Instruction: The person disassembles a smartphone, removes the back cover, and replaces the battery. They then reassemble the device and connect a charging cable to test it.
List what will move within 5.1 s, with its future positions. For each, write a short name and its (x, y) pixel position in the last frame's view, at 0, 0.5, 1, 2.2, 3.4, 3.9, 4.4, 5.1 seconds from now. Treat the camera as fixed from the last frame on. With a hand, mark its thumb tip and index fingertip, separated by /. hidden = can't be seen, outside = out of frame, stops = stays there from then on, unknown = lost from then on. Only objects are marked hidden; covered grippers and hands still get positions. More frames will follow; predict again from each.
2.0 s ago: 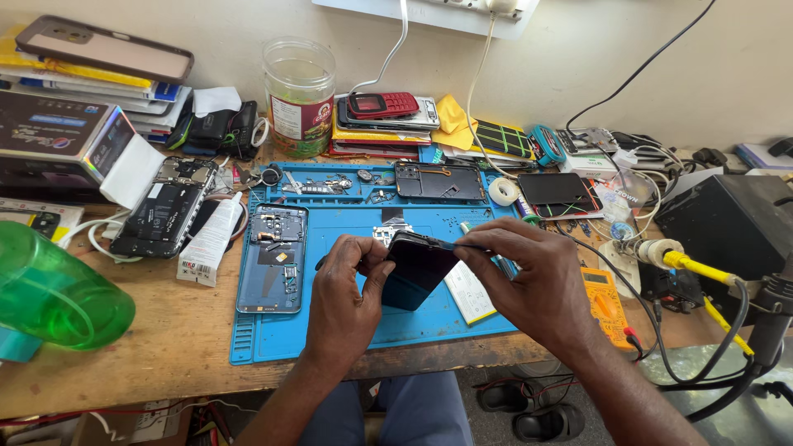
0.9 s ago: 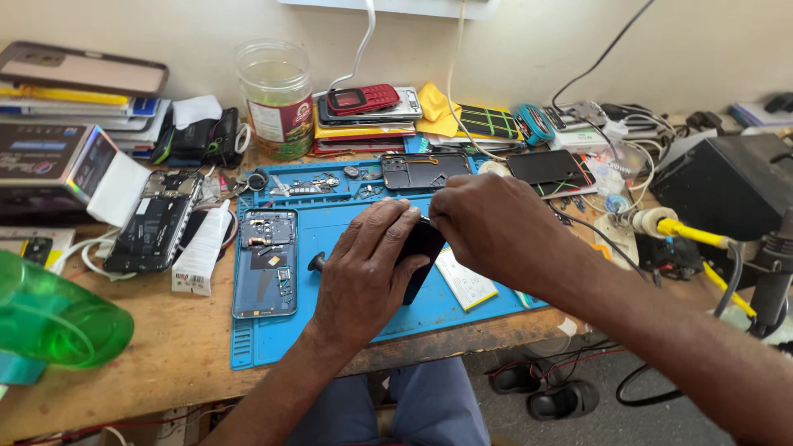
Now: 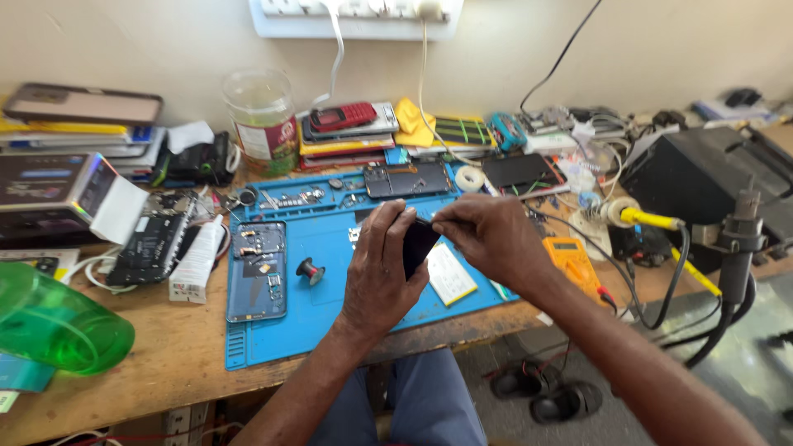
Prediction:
phone mid-frame with white liner: (421, 244) (400, 258) (400, 260) (401, 261) (390, 260) (364, 247) (373, 265) (370, 264)
old display panel with silver back: (418, 250) (397, 266) (397, 268) (400, 274) (387, 273) (359, 262) (369, 277) (367, 275)
blue pry pick: hidden hidden (444, 233) hidden (478, 221) hidden hidden hidden
left hand: (425, 260)/(411, 211) (407, 266)/(387, 224) (415, 280)/(384, 232) (417, 277)/(389, 244) (411, 280)/(375, 251) (390, 263)/(348, 235) (393, 286)/(354, 262) (391, 283)/(353, 261)
right hand: (437, 228)/(438, 218) (425, 236)/(422, 226) (453, 242)/(453, 231) (428, 266)/(429, 255) (489, 237)/(484, 223) (483, 260)/(484, 252) (480, 257)/(492, 259) (420, 271)/(422, 260)

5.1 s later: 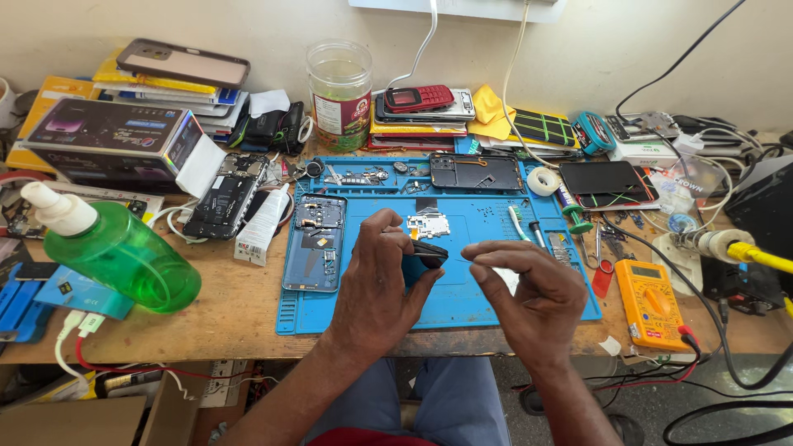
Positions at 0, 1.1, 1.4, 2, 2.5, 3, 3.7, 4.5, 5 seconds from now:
thin metal pry blade: hidden (452, 255) (450, 256) (452, 256) (459, 256) (454, 257) (456, 266) (450, 263) (440, 280)
left hand: (443, 274)/(410, 246) (443, 270)/(411, 243) (441, 271)/(411, 243) (439, 274)/(407, 245) (437, 280)/(404, 244) (425, 278)/(406, 240) (417, 279)/(405, 241) (432, 241)/(400, 229) (448, 245)/(415, 224)
right hand: (477, 268)/(481, 256) (459, 265)/(466, 254) (454, 269)/(457, 254) (455, 264)/(458, 255) (460, 259)/(462, 251) (456, 261)/(458, 255) (458, 274)/(463, 267) (445, 270)/(453, 253) (442, 290)/(445, 281)

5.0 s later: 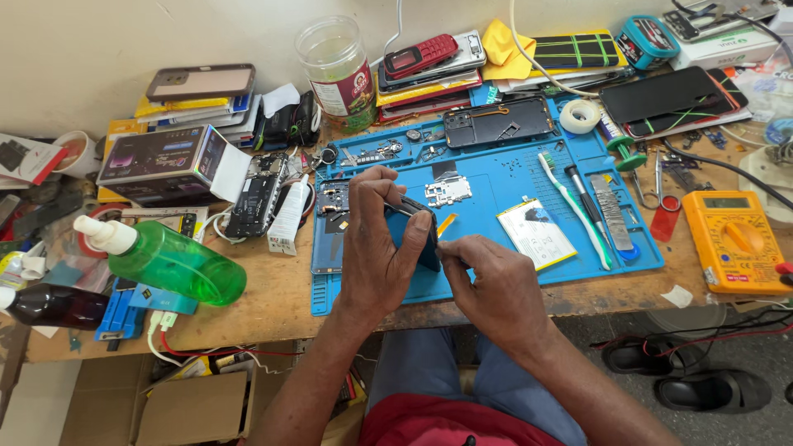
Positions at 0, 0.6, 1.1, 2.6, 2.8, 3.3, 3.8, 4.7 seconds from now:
phone mid-frame with white liner: (418, 227) (418, 216) (421, 213) (472, 220) (461, 231) (454, 232) stops
old display panel with silver back: (406, 235) (404, 235) (398, 239) (342, 291) (343, 290) (381, 277) (377, 245) (285, 318)
thin metal pry blade: (440, 250) (445, 261) (478, 199) hidden hidden hidden hidden (493, 203)
left hand: (428, 213)/(396, 198) (418, 227)/(403, 191) (417, 236)/(404, 178) (298, 320)/(292, 297) (295, 312)/(294, 290) (310, 273)/(319, 254) (365, 260)/(339, 235) (273, 307)/(260, 282)
right hand: (443, 260)/(444, 250) (450, 266)/(446, 258) (485, 232)/(478, 205) (513, 189)/(513, 179) (491, 208)/(499, 195) (439, 259)/(435, 257) (442, 271)/(444, 259) (503, 219)/(497, 212)

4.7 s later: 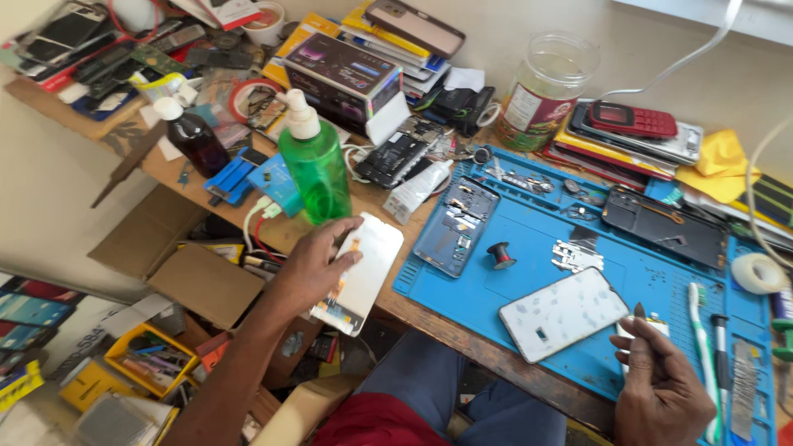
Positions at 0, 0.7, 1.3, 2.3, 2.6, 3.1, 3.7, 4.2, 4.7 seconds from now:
phone mid-frame with white liner: (564, 315) (564, 315) (615, 321) (574, 332) (602, 318) (531, 314) (563, 296) (548, 268) (548, 268)
old display panel with silver back: (359, 273) (373, 251) stops
thin metal pry blade: (639, 315) (681, 351) hidden hidden hidden hidden hidden hidden hidden
translucent phone case with dark rim: (415, 27) (415, 27) (415, 27) (415, 27) (415, 27) (415, 27) (415, 27) (415, 27) (381, 18)
left hand: (358, 257)/(358, 226) (479, 292)/(481, 244) (596, 390)/(617, 305) (542, 289)/(628, 307) (555, 318)/(627, 332) (522, 287)/(574, 294) (504, 273)/(509, 231) (454, 269)/(454, 236) (486, 272)/(488, 262)
right hand: (641, 338)/(637, 325) (668, 372)/(680, 349) (612, 365)/(627, 340) (605, 435)/(675, 400) (517, 360)/(605, 294) (515, 311)/(584, 251) (561, 333)/(598, 282) (541, 204)/(539, 158) (424, 32)/(415, 34)

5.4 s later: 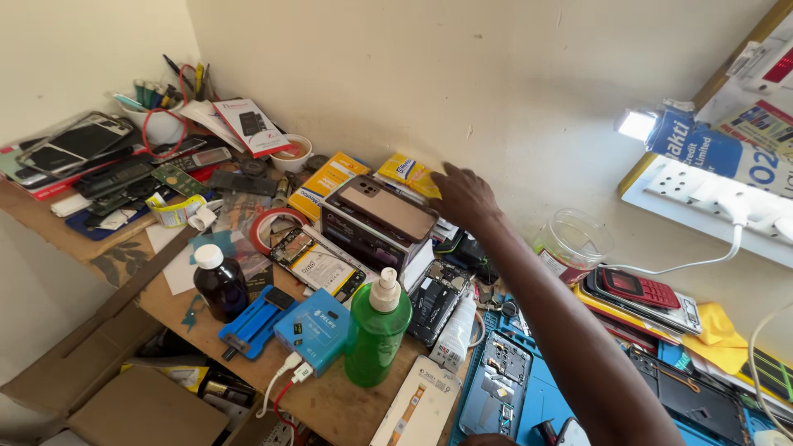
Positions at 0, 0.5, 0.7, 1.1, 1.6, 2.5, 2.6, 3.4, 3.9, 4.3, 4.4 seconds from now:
yellow Meetoo pouch: (413, 173) (454, 149) (518, 258) outside outside outside outside outside outside outside outside
left hand: outside/(515, 438) outside/(502, 417) (528, 401)/(482, 324) (553, 430)/(628, 444) outside outside outside outside (665, 365)/(694, 335) outside/(632, 419) outside
right hand: (423, 197)/(431, 180) (481, 186)/(482, 177) (553, 321)/(550, 286) outside outside outside outside outside outside outside outside

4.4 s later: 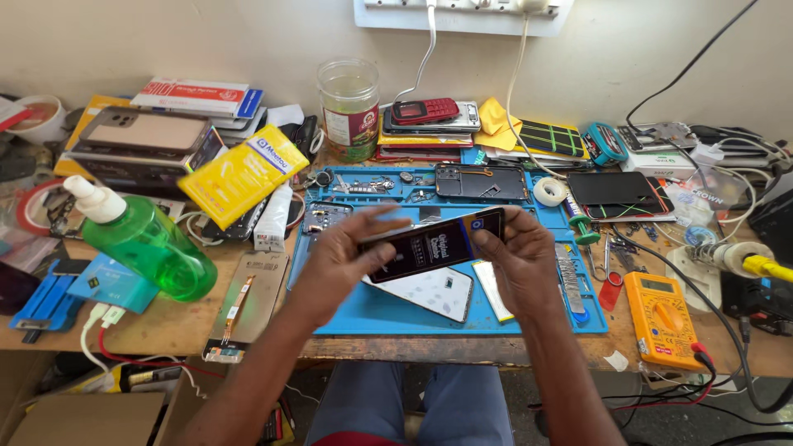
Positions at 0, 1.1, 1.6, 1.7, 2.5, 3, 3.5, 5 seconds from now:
phone mid-frame with white liner: (424, 290) (424, 290) (424, 290) (424, 290) (397, 255) (400, 251) (401, 246) (404, 236)
new display with yellow backing film: (434, 245) (470, 253) (566, 258) (562, 262) (512, 259) (476, 245) (437, 234) (408, 234)
left hand: (379, 242)/(385, 208) (433, 309)/(420, 283) (387, 302)/(363, 269) (382, 301)/(359, 266) (376, 251)/(363, 217) (383, 244)/(382, 215) (369, 223)/(391, 213) (373, 228)/(353, 193)
right hand: (480, 231)/(486, 210) (516, 260)/(462, 227) (586, 282)/(541, 247) (576, 280)/(537, 249) (498, 316)/(521, 248) (468, 306)/(492, 232) (426, 292)/(444, 225) (436, 281)/(438, 251)

